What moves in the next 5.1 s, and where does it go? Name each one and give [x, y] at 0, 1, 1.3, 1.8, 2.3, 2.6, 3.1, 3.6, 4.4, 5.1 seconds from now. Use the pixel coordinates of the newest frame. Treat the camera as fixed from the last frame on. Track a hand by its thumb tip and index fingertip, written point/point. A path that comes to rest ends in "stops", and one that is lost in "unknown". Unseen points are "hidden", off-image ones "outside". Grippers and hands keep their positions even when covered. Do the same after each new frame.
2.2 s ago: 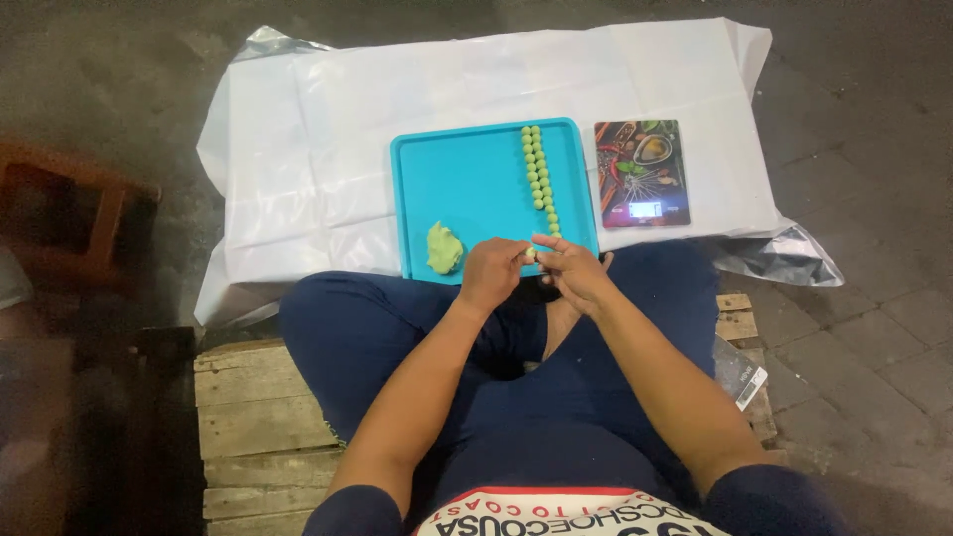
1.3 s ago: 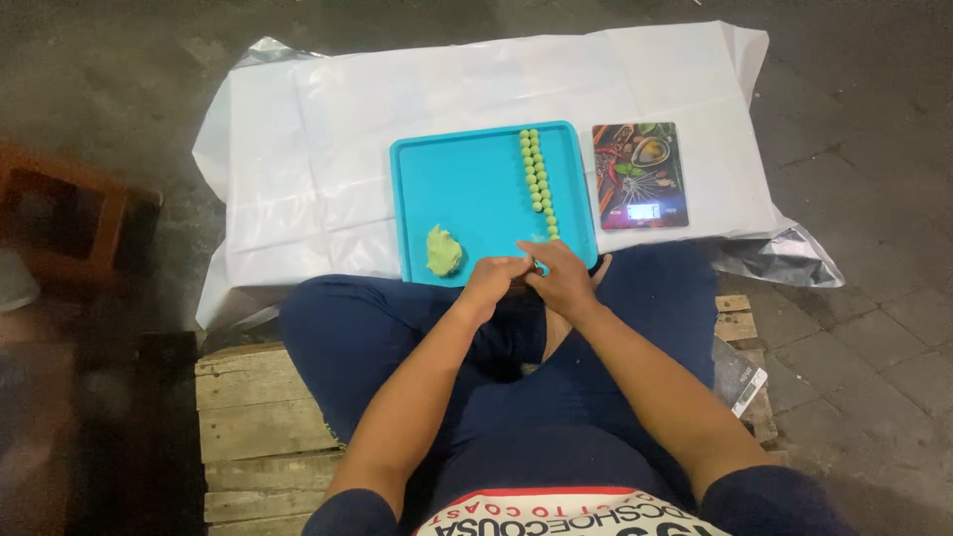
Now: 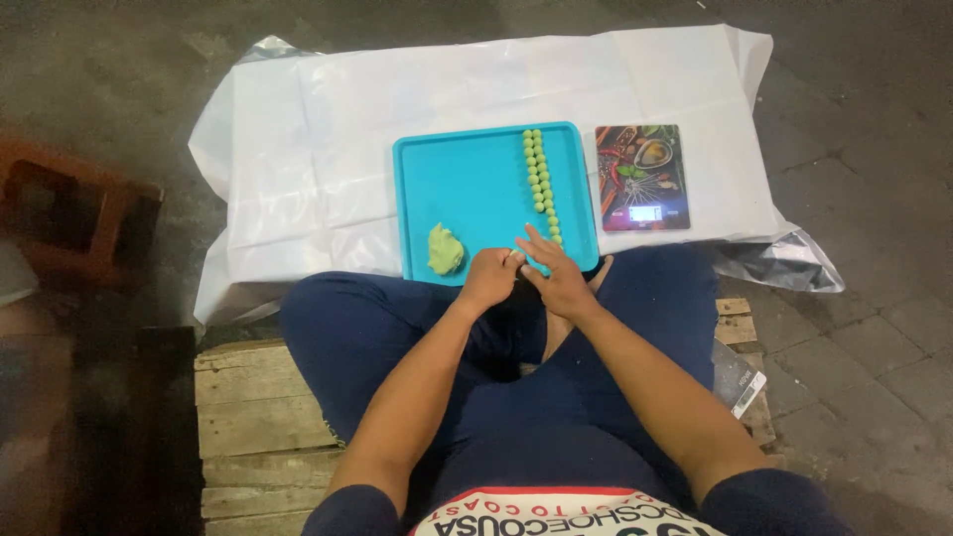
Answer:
left hand: [518, 254]/[508, 278] [530, 245]/[535, 254] [534, 249]/[527, 260] [531, 249]/[543, 268] [521, 261]/[515, 276] [516, 257]/[520, 273] [533, 249]/[533, 265] [526, 249]/[520, 274] [532, 251]/[531, 270] [533, 254]/[535, 265]
right hand: [524, 267]/[515, 236] [523, 263]/[517, 241] [516, 272]/[516, 239] [525, 262]/[525, 254] [528, 274]/[511, 241] [521, 272]/[516, 239] [527, 257]/[524, 253] [523, 259]/[511, 245] [523, 265]/[522, 260] [525, 268]/[515, 240]

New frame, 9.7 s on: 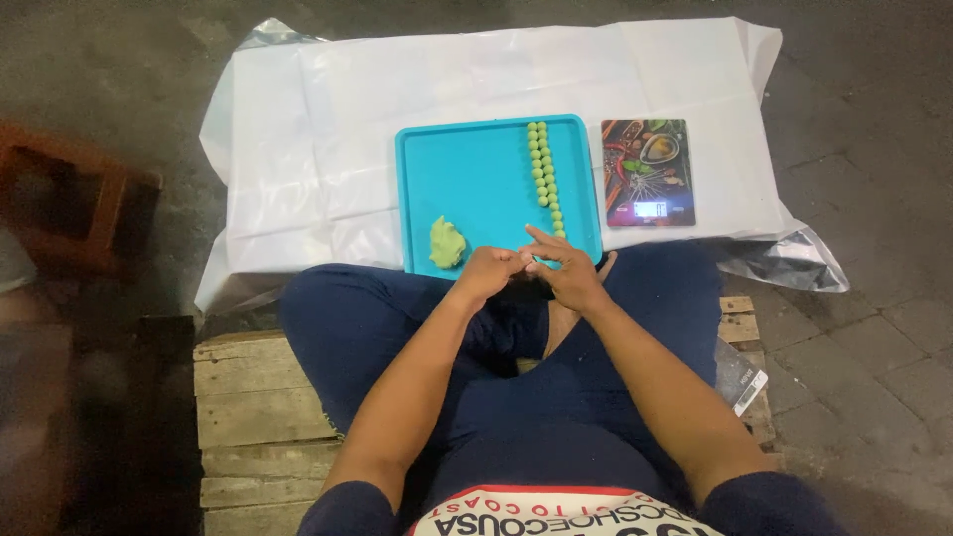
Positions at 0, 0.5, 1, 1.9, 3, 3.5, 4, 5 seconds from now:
left hand: [535, 251]/[532, 268] [540, 245]/[542, 259] [533, 243]/[532, 263] [532, 241]/[527, 274] [469, 285]/[487, 202] [469, 240]/[516, 212] [464, 231]/[515, 215] [470, 222]/[544, 226]
right hand: [526, 266]/[522, 247] [529, 258]/[527, 247] [522, 265]/[525, 242] [522, 266]/[521, 248] [478, 303]/[472, 226] [473, 323]/[474, 240] [478, 298]/[492, 227] [482, 303]/[500, 226]

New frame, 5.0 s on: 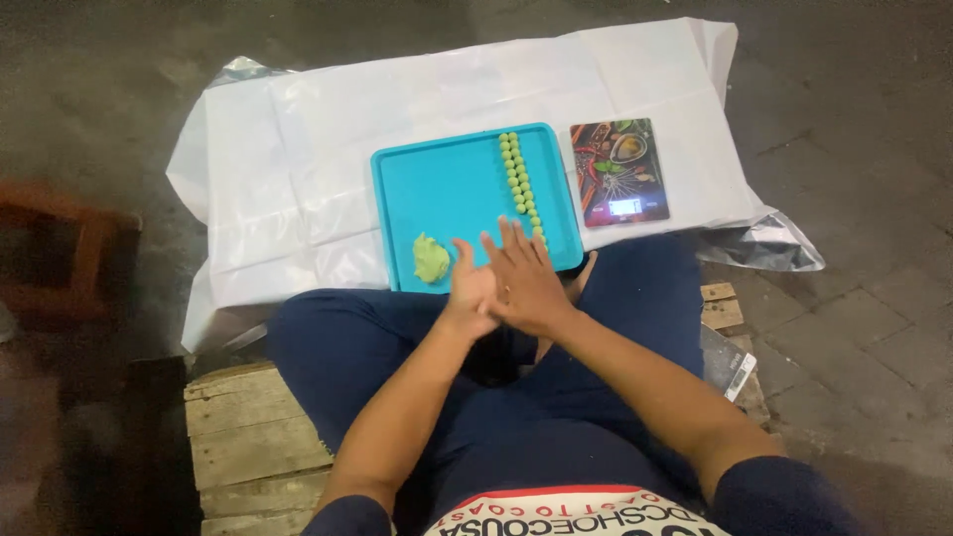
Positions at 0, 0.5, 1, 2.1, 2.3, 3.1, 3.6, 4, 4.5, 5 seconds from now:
left hand: [452, 238]/[525, 235] [444, 238]/[525, 234] [443, 242]/[509, 230] [464, 237]/[543, 245] [469, 299]/[491, 227] [450, 241]/[525, 238] [439, 241]/[519, 233] [430, 264]/[490, 221] [442, 267]/[491, 222] [464, 331]/[469, 257]
right hand: [470, 317]/[481, 240] [471, 323]/[475, 242] [470, 329]/[470, 256] [473, 295]/[489, 222] [457, 330]/[462, 245] [470, 328]/[473, 252] [475, 334]/[467, 262] [460, 358]/[451, 277] [462, 358]/[456, 268] [471, 339]/[472, 256]

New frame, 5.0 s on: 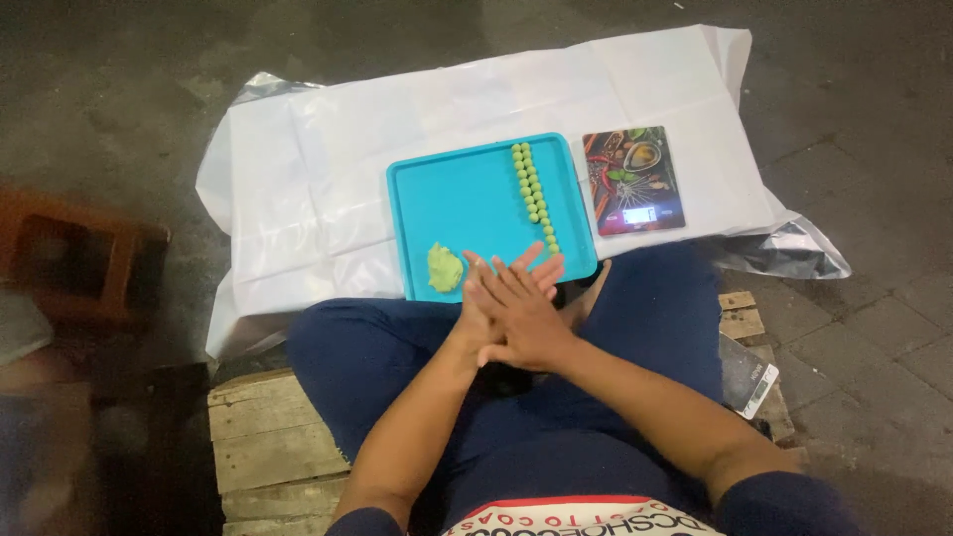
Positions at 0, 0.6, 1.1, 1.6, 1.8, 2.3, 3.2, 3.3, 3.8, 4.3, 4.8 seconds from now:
left hand: [472, 340]/[476, 266] [450, 253]/[528, 239] [457, 252]/[533, 243] [449, 250]/[526, 241] [489, 258]/[566, 268] [478, 256]/[561, 264] [455, 251]/[528, 240] [475, 275]/[525, 243] [470, 272]/[525, 240] [467, 249]/[531, 235] [495, 255]/[552, 244]
right hand: [479, 348]/[480, 265] [484, 353]/[478, 271] [486, 349]/[482, 270] [482, 355]/[477, 272] [482, 314]/[497, 230] [485, 324]/[493, 237] [485, 349]/[480, 267] [483, 335]/[486, 247] [485, 339]/[486, 254] [487, 339]/[488, 252] [501, 352]/[497, 252]

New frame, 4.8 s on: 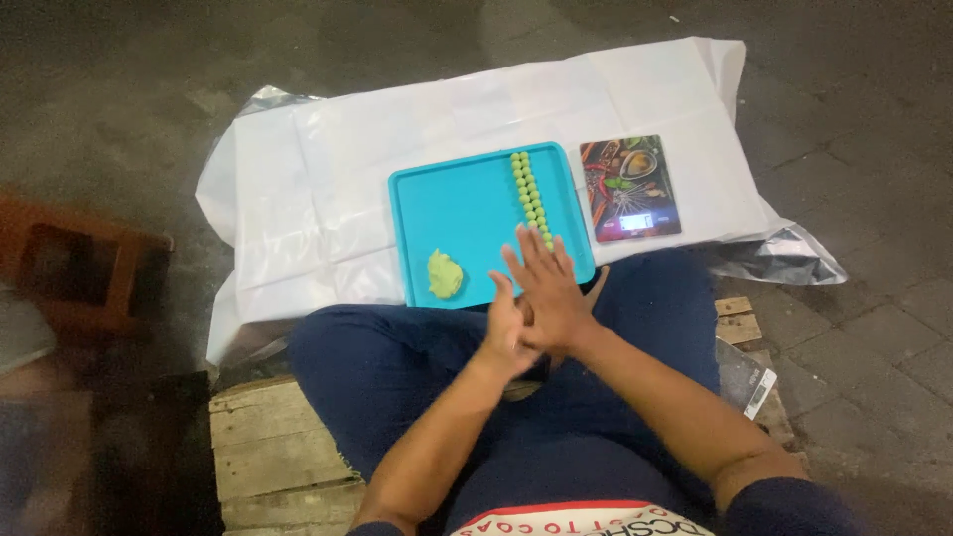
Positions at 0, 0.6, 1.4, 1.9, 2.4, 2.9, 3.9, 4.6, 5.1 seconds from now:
left hand: [496, 258]/[552, 247] [489, 317]/[501, 267] [455, 304]/[501, 251] [470, 278]/[528, 258] [457, 288]/[508, 243] [460, 347]/[474, 269] [475, 340]/[479, 266] [450, 334]/[478, 274] [455, 350]/[476, 264]
right hand: [502, 354]/[498, 255] [483, 354]/[484, 266] [483, 382]/[470, 302] [477, 386]/[465, 305] [480, 380]/[476, 297] [479, 370]/[475, 287] [485, 347]/[489, 265] [487, 367]/[483, 287] [476, 366]/[473, 284]

